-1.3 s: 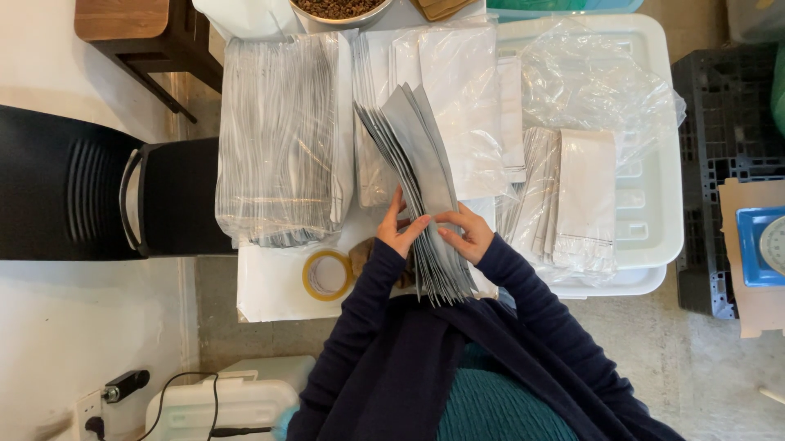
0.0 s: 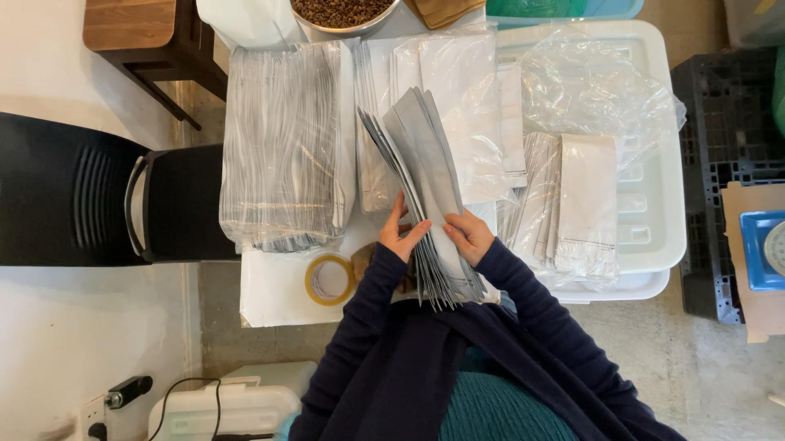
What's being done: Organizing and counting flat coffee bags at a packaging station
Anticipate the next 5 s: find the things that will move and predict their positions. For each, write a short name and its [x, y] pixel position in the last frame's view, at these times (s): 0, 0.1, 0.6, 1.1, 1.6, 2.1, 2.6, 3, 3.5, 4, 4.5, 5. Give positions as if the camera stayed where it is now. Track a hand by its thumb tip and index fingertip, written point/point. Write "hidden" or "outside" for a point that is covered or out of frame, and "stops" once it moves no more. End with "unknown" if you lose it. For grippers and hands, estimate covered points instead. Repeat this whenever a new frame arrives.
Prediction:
right hand: [446, 226]/[440, 225] [450, 224]/[445, 198] [432, 238]/[427, 223] [452, 223]/[438, 199] [431, 242]/[425, 223] [443, 230]/[431, 223] [442, 234]/[426, 222] [431, 241]/[425, 227] [447, 230]/[436, 198] [428, 245]/[423, 223] [437, 232]/[430, 225] [443, 233]/[441, 222]

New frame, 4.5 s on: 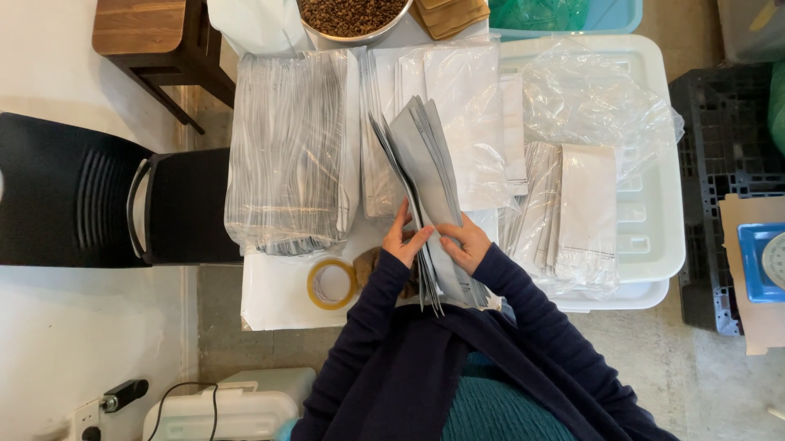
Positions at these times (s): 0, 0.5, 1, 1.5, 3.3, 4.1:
thick stack of flat white coffee bags: [435, 205] [438, 202] [436, 201] [442, 199] [543, 112] [543, 112]
left hand: [432, 225]/[405, 198] [433, 226]/[405, 198] [435, 226]/[406, 200] [413, 239]/[393, 211] unknown
right hand: [439, 238]/[432, 231] [444, 239]/[443, 228] [449, 240]/[452, 195] [458, 227]/[467, 211] [589, 165]/[600, 155] [550, 299]/[551, 297]

